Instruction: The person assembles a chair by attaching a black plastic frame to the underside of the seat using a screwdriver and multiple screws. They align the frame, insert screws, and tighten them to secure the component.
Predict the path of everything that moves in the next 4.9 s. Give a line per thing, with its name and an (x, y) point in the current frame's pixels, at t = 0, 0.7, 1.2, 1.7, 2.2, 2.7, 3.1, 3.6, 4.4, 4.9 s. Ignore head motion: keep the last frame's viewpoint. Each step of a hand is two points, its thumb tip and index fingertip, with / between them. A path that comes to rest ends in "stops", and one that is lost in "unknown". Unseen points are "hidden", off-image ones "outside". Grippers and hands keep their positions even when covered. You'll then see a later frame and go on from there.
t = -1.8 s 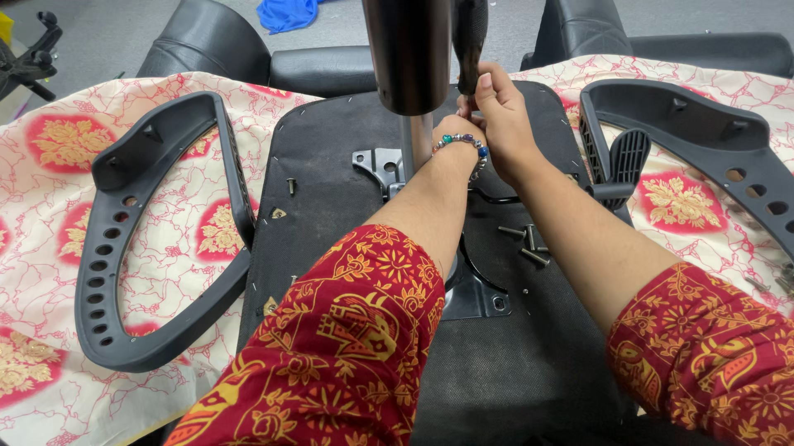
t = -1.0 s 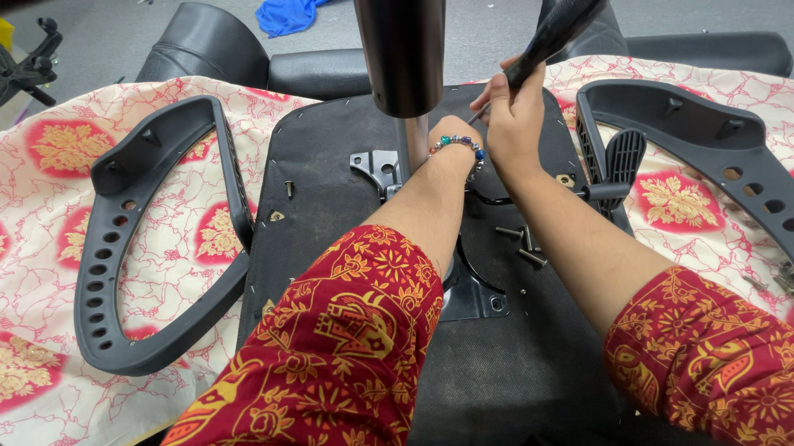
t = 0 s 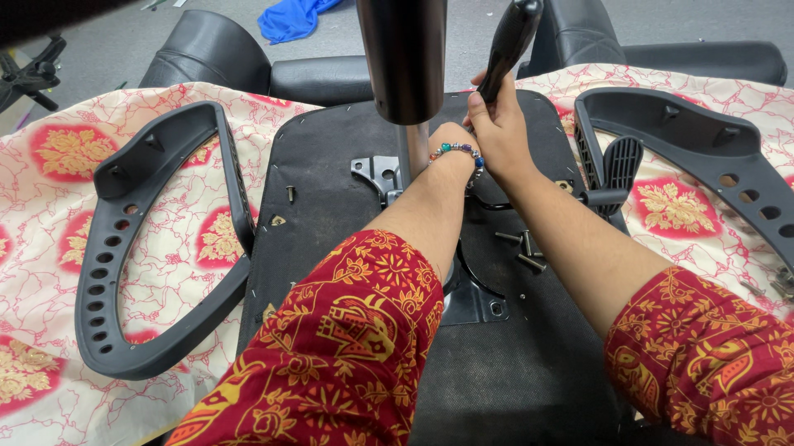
black-handled screwdriver: (499, 68) (454, 60) (482, 58) (479, 63) (502, 65) (530, 69) (509, 79) (507, 72) (491, 126) (490, 124)
left hand: (477, 127)/(464, 138) (469, 121)/(466, 132) (471, 125)/(466, 136) (470, 129)/(460, 139) (459, 130)/(454, 130) (465, 144)/(462, 138) (464, 155)/(464, 141) (463, 150)/(456, 140) (460, 142)/(455, 150) (473, 143)/(466, 130)
right hand: (469, 94)/(475, 78) (458, 71)/(438, 82) (474, 74)/(464, 82) (475, 83)/(453, 89) (483, 90)/(489, 74) (519, 88)/(531, 68) (502, 100)/(509, 86) (500, 91)/(510, 73) (494, 146)/(511, 138) (495, 142)/(509, 137)

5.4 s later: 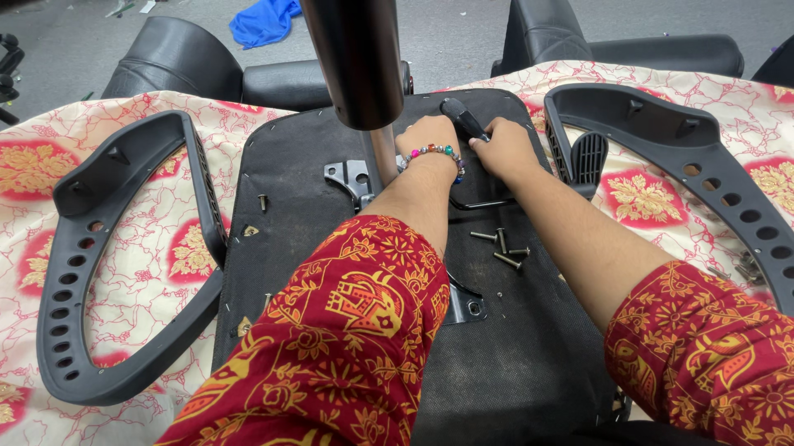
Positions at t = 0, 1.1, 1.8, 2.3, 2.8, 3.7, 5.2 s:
black-handled screwdriver: (469, 124) (468, 125) (464, 128) (464, 129) (468, 141) (459, 130) (467, 107)
left hand: (441, 144)/(437, 142) (440, 139)/(436, 139) (442, 147)/(437, 146) (448, 150)/(439, 145) (451, 153)/(444, 147) (446, 146)/(439, 151) (453, 143)/(451, 134)
right hand: (472, 143)/(487, 138) (472, 142)/(486, 135) (471, 148)/(485, 136) (472, 147)/(485, 140) (465, 156)/(478, 140) (460, 158)/(474, 134) (480, 116)/(483, 125)

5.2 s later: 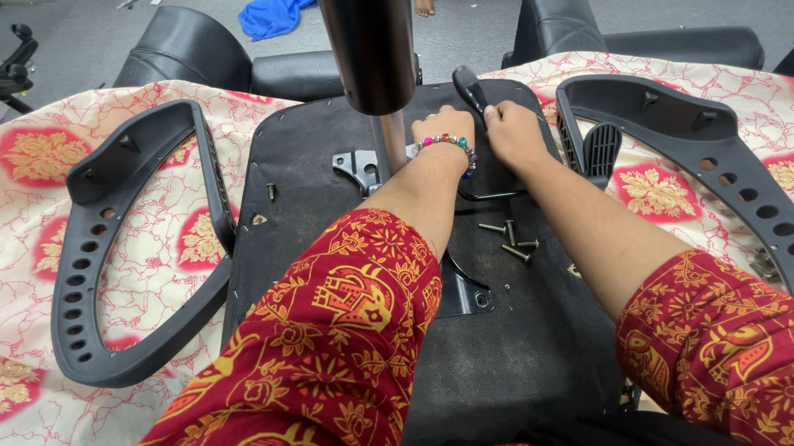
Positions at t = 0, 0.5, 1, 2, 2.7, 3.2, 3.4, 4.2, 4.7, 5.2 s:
black-handled screwdriver: (476, 99) (472, 111) (469, 118) (467, 114) (475, 114) (476, 115) (478, 115) (470, 95) stops
left hand: (461, 135)/(460, 127) (461, 139)/(457, 136) (458, 127)/(451, 124) (456, 132)/(451, 126) (462, 138)/(448, 136) (456, 136)/(455, 133) (458, 136)/(454, 134) (477, 136)/(468, 132) (465, 175)/(459, 164) (466, 172)/(460, 162)
right hand: (489, 108)/(492, 117) (479, 128)/(492, 124) (470, 145)/(487, 122) (463, 141)/(479, 127) (472, 138)/(491, 115) (472, 147)/(492, 119) (472, 147)/(493, 119) (456, 147)/(456, 131) (455, 146)/(455, 140) (453, 146)/(449, 132)

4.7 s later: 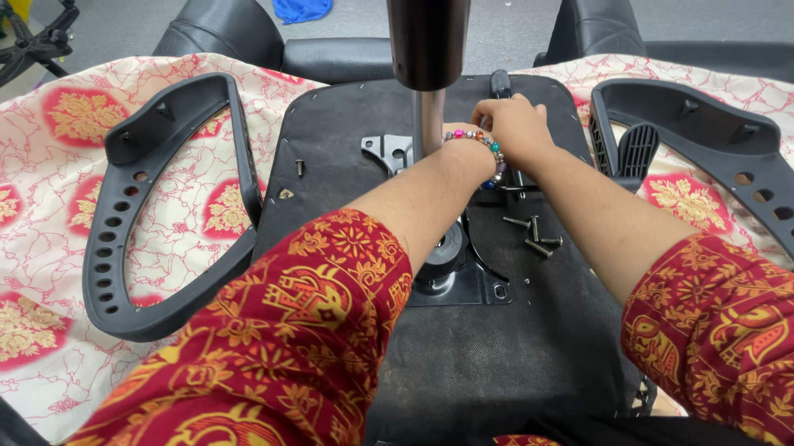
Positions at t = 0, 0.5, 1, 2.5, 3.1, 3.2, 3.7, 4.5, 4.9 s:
right hand: (478, 138)/(478, 132) (476, 139)/(474, 124) (482, 135)/(482, 127) (477, 138)/(470, 125) (469, 137)/(464, 128) (472, 142)/(468, 126) (472, 138)/(466, 127) (473, 133)/(469, 119) (479, 135)/(479, 127)

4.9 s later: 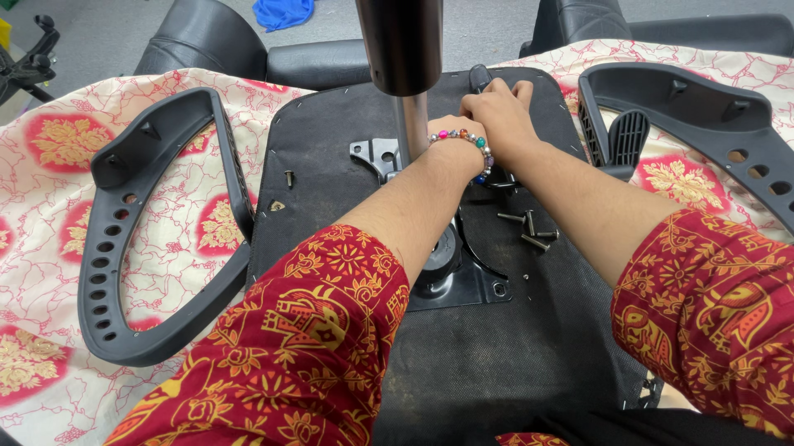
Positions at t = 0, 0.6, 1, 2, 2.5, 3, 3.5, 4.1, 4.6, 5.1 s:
right hand: (466, 131)/(466, 124) (462, 136)/(457, 119) (464, 135)/(460, 125) (454, 141)/(448, 120) (462, 131)/(458, 117) (468, 134)/(465, 122) (464, 134)/(461, 117) (465, 138)/(461, 120) (459, 142)/(451, 124) (459, 134)/(457, 121)

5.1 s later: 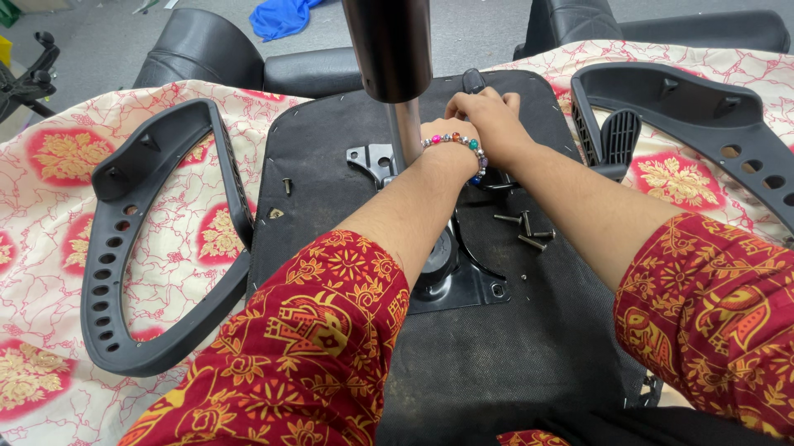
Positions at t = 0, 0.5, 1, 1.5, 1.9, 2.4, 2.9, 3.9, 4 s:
left hand: (465, 161)/(457, 153) (467, 150)/(453, 123) (469, 152)/(459, 131) (473, 146)/(456, 122) (463, 151)/(458, 144) (467, 142)/(447, 117) (471, 141)/(451, 118) (476, 146)/(444, 102) (476, 146)/(445, 101)

